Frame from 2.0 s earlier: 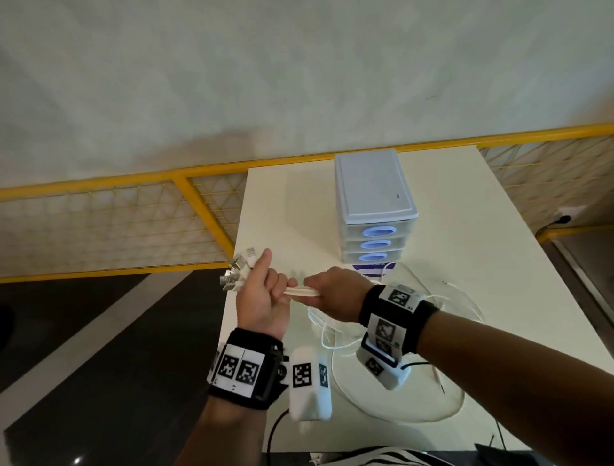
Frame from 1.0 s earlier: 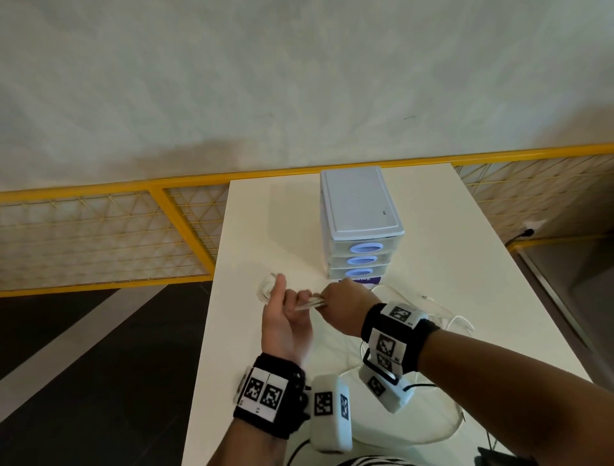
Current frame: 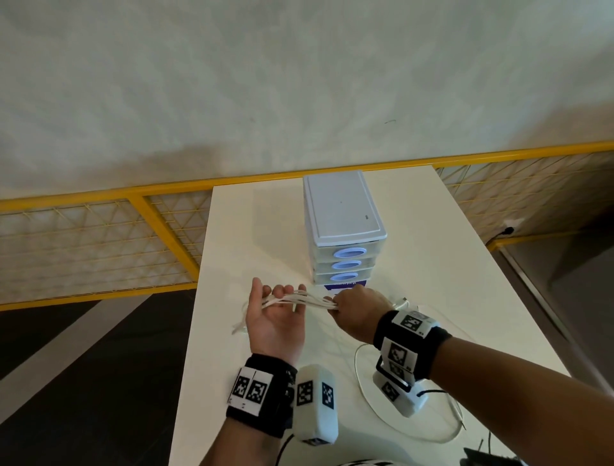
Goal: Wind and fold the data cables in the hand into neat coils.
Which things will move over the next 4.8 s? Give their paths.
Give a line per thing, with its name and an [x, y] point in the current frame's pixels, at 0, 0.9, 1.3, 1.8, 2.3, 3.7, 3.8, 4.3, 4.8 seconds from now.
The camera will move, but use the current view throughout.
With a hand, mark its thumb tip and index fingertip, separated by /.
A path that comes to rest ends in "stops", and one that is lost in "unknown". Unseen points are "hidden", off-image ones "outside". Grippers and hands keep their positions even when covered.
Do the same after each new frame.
bundle of white data cables: [309, 301] [307, 303] [328, 303] [339, 321] [319, 294] [322, 302] [314, 301] [304, 287] [290, 291]
left hand: [259, 276]/[270, 290] [238, 268]/[253, 274] [305, 274]/[317, 291] [297, 284]/[292, 314] [273, 274]/[294, 276] [322, 271]/[307, 301] [314, 273]/[308, 290] [276, 258]/[297, 266] [320, 269]/[315, 270]
right hand: [328, 298]/[343, 313] [354, 305]/[363, 317] [353, 301]/[357, 310] [354, 309]/[364, 322] [371, 290]/[369, 296] [360, 306]/[369, 311] [364, 303]/[374, 310] [370, 286]/[378, 305] [358, 304]/[370, 314]

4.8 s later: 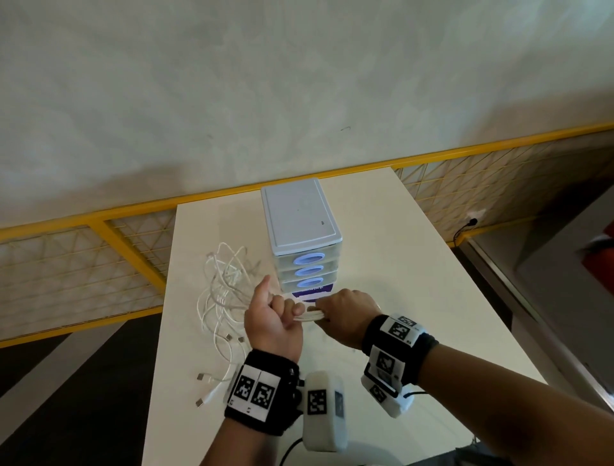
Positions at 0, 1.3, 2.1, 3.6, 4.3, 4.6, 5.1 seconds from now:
bundle of white data cables: [242, 303] [248, 306] [244, 309] [246, 320] [242, 320] [248, 320] [277, 309]
left hand: [271, 279]/[263, 280] [247, 292]/[243, 312] [257, 296]/[251, 314] [228, 290]/[227, 320] [257, 287]/[258, 313] [267, 285]/[265, 314] [210, 291]/[216, 314]
right hand: [312, 309]/[325, 317] [344, 327]/[360, 332] [360, 360]/[351, 301] [351, 305]/[354, 298] [319, 346]/[308, 296] [302, 320]/[314, 317] [333, 298]/[347, 306]

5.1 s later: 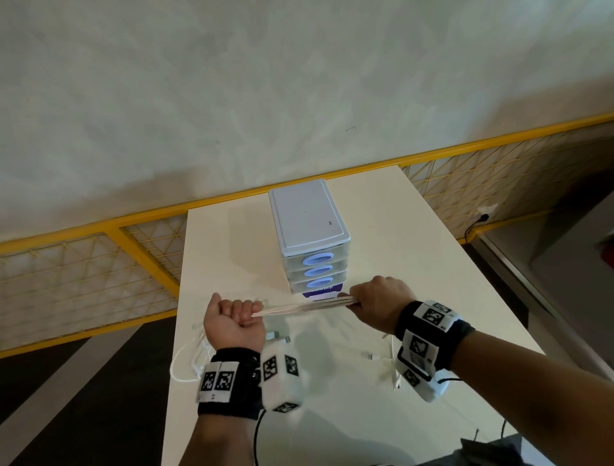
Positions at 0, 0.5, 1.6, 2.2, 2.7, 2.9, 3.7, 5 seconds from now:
bundle of white data cables: [288, 308] [313, 337] [313, 321] [325, 337] [323, 331] [326, 333] [332, 314] [356, 312]
left hand: [222, 292]/[229, 315] [241, 313]/[247, 335] [234, 306]/[235, 321] [243, 319]/[245, 338] [221, 319]/[223, 337] [218, 320]/[220, 339] [242, 296]/[241, 320] [248, 294]/[249, 322]
right hand: [342, 297]/[357, 305] [367, 339]/[371, 321] [345, 321]/[355, 325] [355, 371]/[336, 299] [349, 329]/[353, 326] [371, 335]/[365, 313] [295, 323]/[314, 325] [292, 329]/[311, 336]

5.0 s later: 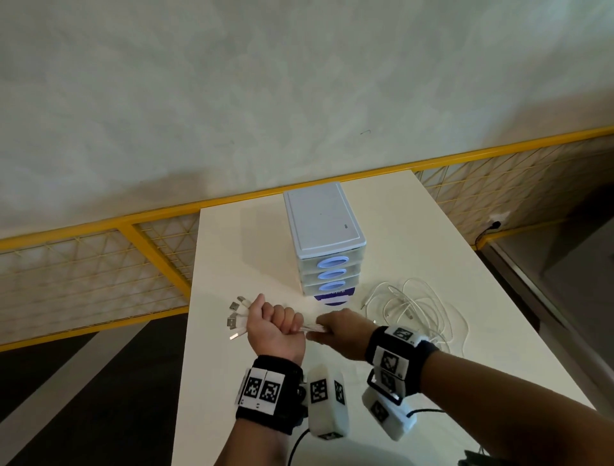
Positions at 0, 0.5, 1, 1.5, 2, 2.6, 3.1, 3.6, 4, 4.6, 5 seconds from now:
bundle of white data cables: [374, 317] [327, 302] [361, 308] [342, 302] [334, 299] [331, 305] [335, 302] [334, 302] [331, 310] [316, 323] [315, 330]
left hand: [265, 296]/[267, 324] [288, 298]/[296, 297] [337, 317]/[316, 281] [341, 309]/[336, 339] [356, 323]/[336, 328] [365, 327]/[353, 328] [359, 310]/[354, 307] [358, 317]/[353, 336] [352, 303]/[345, 333] [317, 288]/[319, 320] [310, 301]/[310, 333]
right hand: [309, 332]/[327, 340] [342, 294]/[352, 298] [362, 293]/[375, 297] [352, 294]/[374, 303] [342, 286]/[343, 288] [336, 298]/[317, 295] [328, 272]/[312, 273] [324, 267]/[309, 269] [333, 296]/[323, 262] [351, 351]/[357, 355] [374, 313]/[364, 306]

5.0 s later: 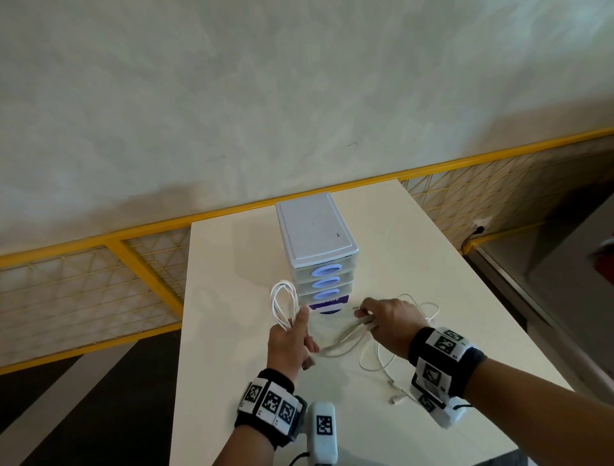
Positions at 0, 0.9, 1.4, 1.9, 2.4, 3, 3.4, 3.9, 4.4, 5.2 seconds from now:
bundle of white data cables: [312, 338] [345, 329] [343, 325] [337, 311] [335, 305] [301, 297] [303, 298] [283, 292] [275, 293] [280, 297]
left hand: [306, 309]/[308, 341] [357, 327]/[350, 357] [383, 354]/[361, 318] [362, 322]/[350, 301] [355, 320]/[351, 333] [323, 285]/[322, 310] [325, 290]/[334, 301] [297, 271]/[305, 291] [281, 268]/[291, 283] [281, 269]/[288, 284]
right hand: [369, 318]/[359, 312] [332, 299]/[341, 307] [340, 297]/[330, 301] [339, 301]/[320, 296] [342, 293]/[318, 290] [317, 348]/[306, 302] [335, 327]/[332, 324] [333, 334]/[335, 322] [353, 326]/[335, 325] [341, 366]/[329, 357]

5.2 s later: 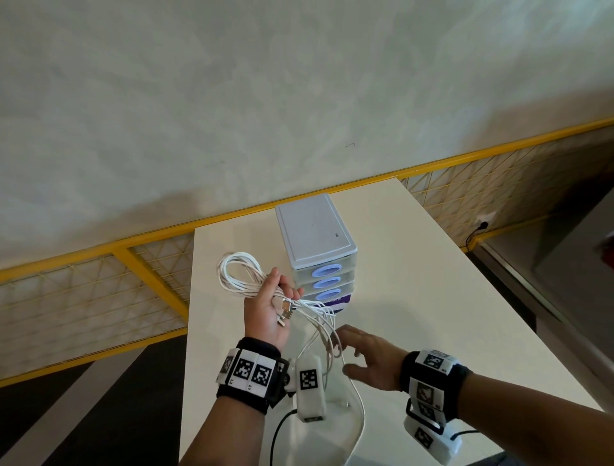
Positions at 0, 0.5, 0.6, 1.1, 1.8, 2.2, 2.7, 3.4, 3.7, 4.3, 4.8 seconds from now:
bundle of white data cables: [278, 298] [280, 292] [277, 286] [289, 295] [281, 309] [309, 314] [328, 326] [330, 322] [328, 320] [323, 300] [297, 297]
left hand: [279, 271]/[286, 285] [283, 265]/[289, 279] [279, 260]/[284, 274] [299, 271]/[302, 294] [288, 290]/[291, 307] [319, 314]/[320, 332] [343, 329]/[334, 343] [358, 346]/[348, 346] [359, 345]/[352, 341] [350, 319]/[352, 320] [331, 296]/[328, 298]
right hand: [342, 364]/[329, 355] [344, 354]/[363, 372] [351, 353]/[373, 371] [334, 346]/[337, 282] [353, 305]/[357, 309] [326, 302]/[333, 288] [331, 308]/[323, 272] [343, 301]/[331, 296] [338, 309]/[315, 299] [330, 301]/[311, 274] [342, 348]/[339, 353]

